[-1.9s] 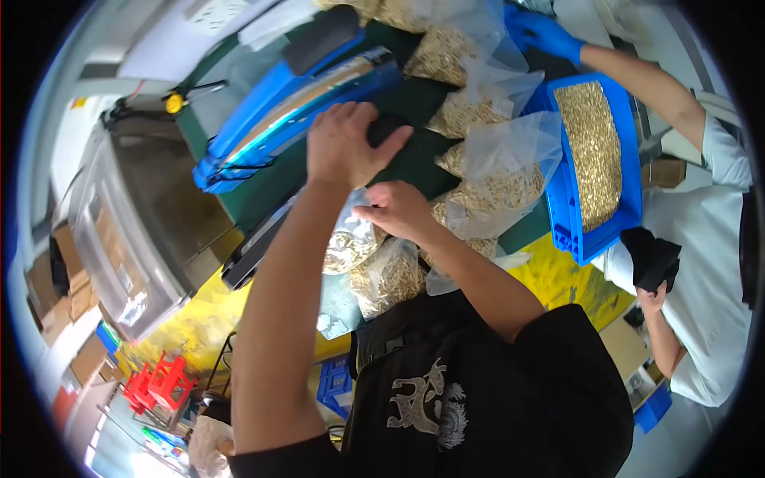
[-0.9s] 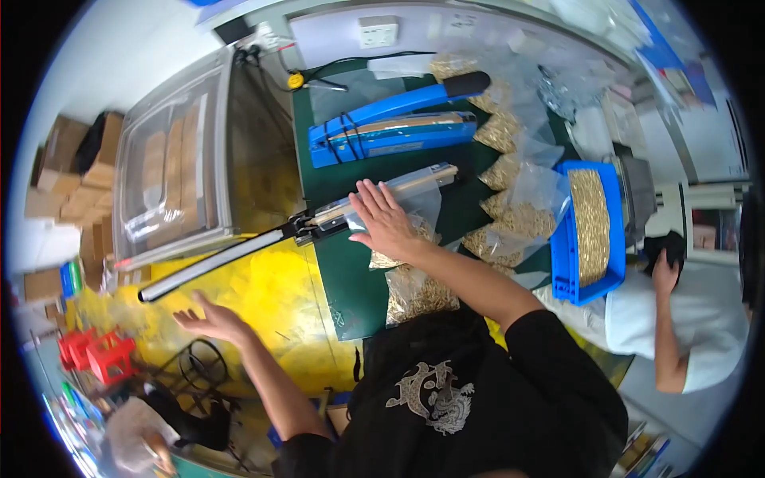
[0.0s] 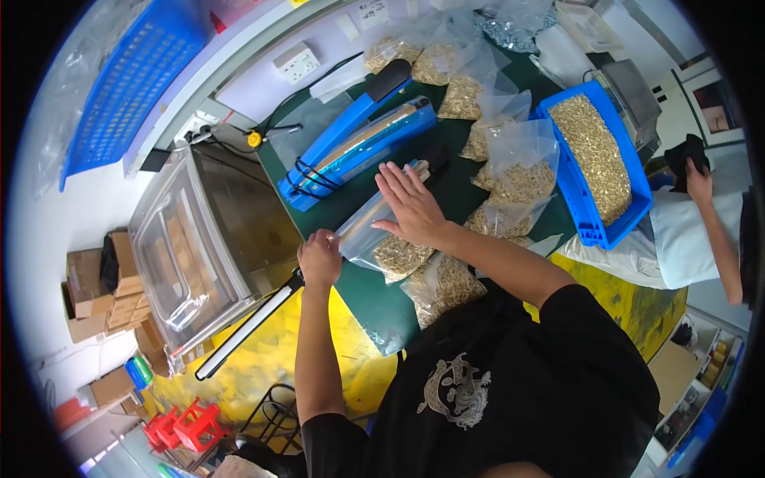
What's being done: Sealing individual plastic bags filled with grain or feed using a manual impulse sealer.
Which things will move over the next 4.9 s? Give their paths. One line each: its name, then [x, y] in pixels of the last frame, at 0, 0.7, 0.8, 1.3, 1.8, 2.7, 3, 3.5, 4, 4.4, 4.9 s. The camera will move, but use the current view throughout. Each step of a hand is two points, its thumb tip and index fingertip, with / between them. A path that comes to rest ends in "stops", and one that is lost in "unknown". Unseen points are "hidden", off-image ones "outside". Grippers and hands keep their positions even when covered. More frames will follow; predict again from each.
clear plastic bag of golden grain: [388, 237] [388, 237] [391, 235] [389, 233] [390, 232] [545, 241] [580, 237] [557, 210] stops
clear plastic bag of golden grain: [465, 94] [465, 94] [465, 94] [465, 94] [465, 94] [465, 94] [465, 94] [465, 94] [458, 96] [479, 80] [513, 136]
left hand: [334, 239]/[332, 237] [344, 248]/[344, 248] [346, 250]/[345, 251] [336, 251]/[332, 253] [348, 257]/[345, 257] [504, 228]/[524, 217] [577, 203]/[579, 202] [502, 241]/[501, 236] [446, 294]/[443, 293] [443, 311]/[440, 311] [443, 290]/[435, 282]
right hand: [377, 223]/[383, 177] [402, 203]/[395, 170] [409, 201]/[407, 164] [405, 196]/[412, 187] [398, 198]/[399, 204] [594, 246]/[586, 260] [594, 270]/[588, 269] [583, 135]/[582, 143] [466, 69]/[473, 72] [486, 46]/[503, 52] [528, 85]/[548, 96]

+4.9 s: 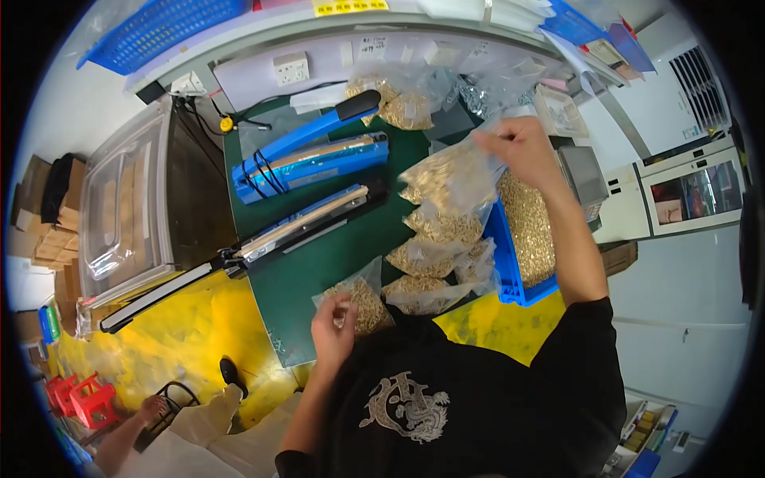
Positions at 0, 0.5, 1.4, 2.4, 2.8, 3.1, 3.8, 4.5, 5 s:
clear plastic bag of golden grain: [452, 177] [343, 247] [337, 252] [341, 252] [336, 254] [332, 252] [331, 256] [318, 262] [330, 257]
left hand: [354, 306]/[348, 297] [329, 279]/[315, 255] [339, 265]/[336, 256] [325, 271]/[325, 263] [317, 276]/[319, 269] [321, 272]/[319, 265] [296, 277]/[300, 274] [282, 280]/[289, 279] [303, 270]/[307, 267]
right hand: [476, 134]/[492, 148] [340, 251]/[363, 258] [339, 249]/[357, 255] [337, 266]/[354, 269] [328, 272]/[331, 272] [328, 272]/[331, 270] [335, 242]/[334, 235] [323, 263]/[330, 238] [352, 250]/[357, 241]

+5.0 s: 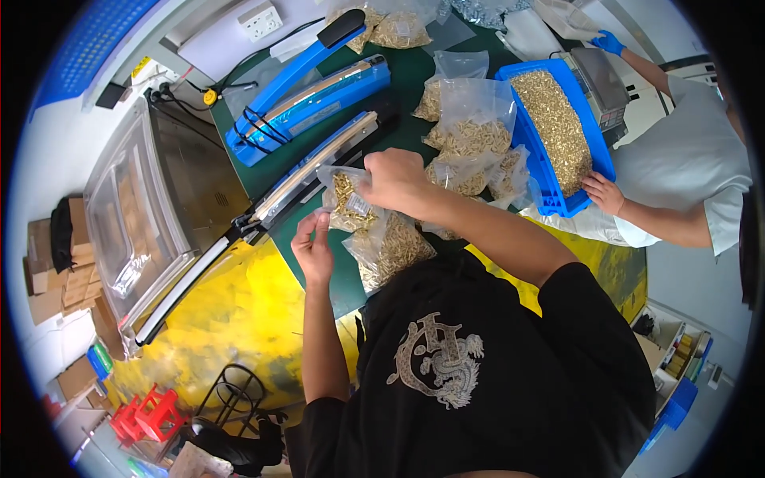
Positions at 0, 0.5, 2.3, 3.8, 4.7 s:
clear plastic bag of golden grain: [350, 197] [354, 202] [339, 188] stops
left hand: [324, 218]/[327, 214] [302, 223]/[311, 224] [288, 196]/[302, 206] [282, 194]/[302, 211] [244, 267]/[263, 266]
right hand: [371, 184]/[375, 174] [394, 169]/[386, 159] [366, 143]/[367, 150] [360, 141]/[359, 150] [357, 143]/[360, 153]

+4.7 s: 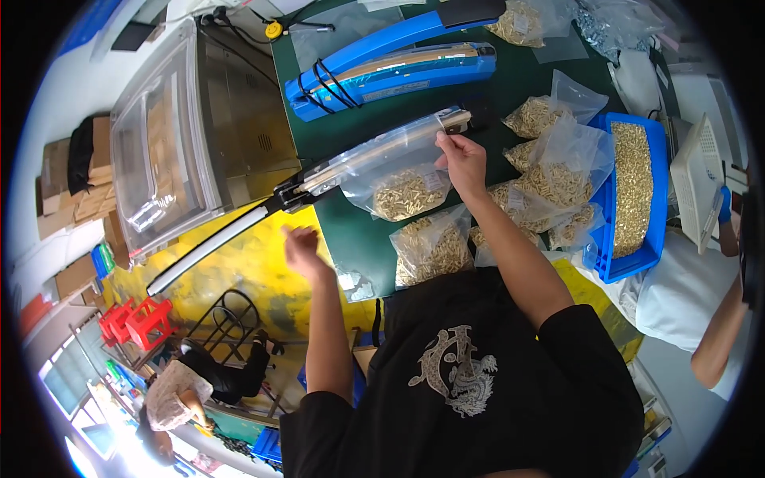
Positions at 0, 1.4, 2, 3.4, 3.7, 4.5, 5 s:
black impulse sealer lever arm: [210, 245] [387, 142] [418, 132] [219, 234] [210, 243] stops
clear plastic bag of golden grain: [400, 177] [425, 183] [409, 190] [418, 170] [399, 180] [413, 173] [406, 178]
left hand: [279, 229]/[299, 230] [494, 93]/[464, 102] [488, 94]/[466, 93] [157, 298]/[166, 282] [259, 267]/[250, 263] [350, 218]/[351, 214] [368, 176]/[359, 171]
right hand: [439, 133]/[437, 143] [436, 142]/[435, 145] [423, 171]/[426, 172] [344, 203]/[339, 156] [371, 184]/[382, 128] [351, 213]/[339, 164] [358, 160]/[351, 140]

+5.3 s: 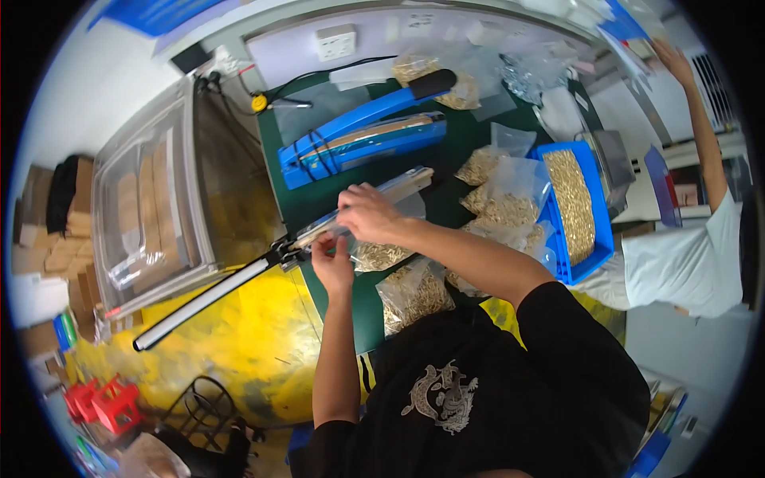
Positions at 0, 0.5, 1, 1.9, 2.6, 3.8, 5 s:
clear plastic bag of golden grain: [382, 239] [390, 232] [373, 231] [504, 119] [483, 131] stops
clear plastic bag of golden grain with label: [461, 91] [461, 91] [461, 91] [461, 91] [460, 87] [522, 210] [390, 253]
left hand: [343, 237]/[333, 235] [335, 246]/[335, 242] [328, 235]/[335, 240] [487, 125]/[484, 128] [422, 240]/[414, 218] [419, 288]/[410, 275] [390, 261]/[385, 252]
right hand: [348, 224]/[347, 226] [359, 241]/[360, 232] [394, 207]/[392, 209] [532, 123]/[526, 124] [465, 78]/[477, 86] [557, 161]/[567, 186] [417, 245]/[394, 240]

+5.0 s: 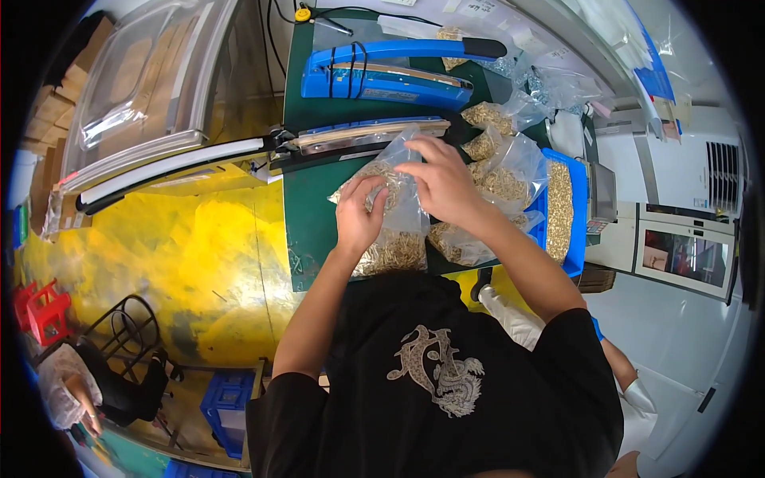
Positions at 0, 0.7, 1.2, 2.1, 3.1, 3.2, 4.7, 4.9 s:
clear plastic bag of golden grain with label: [385, 185] [389, 187] [388, 187] [377, 196] [355, 192] [355, 193] [361, 178] [364, 176]
left hand: [385, 191]/[383, 180] [377, 192]/[378, 186] [375, 192]/[376, 186] [349, 189]/[352, 185] [301, 192]/[308, 197] [303, 191]/[310, 197] [322, 143]/[323, 159] [325, 143]/[328, 159]
right hand: [422, 178]/[402, 164] [407, 187]/[400, 169] [399, 183]/[402, 179] [412, 175]/[413, 168] [405, 177]/[402, 171] [405, 177]/[402, 170] [416, 138]/[410, 142] [418, 138]/[413, 145]

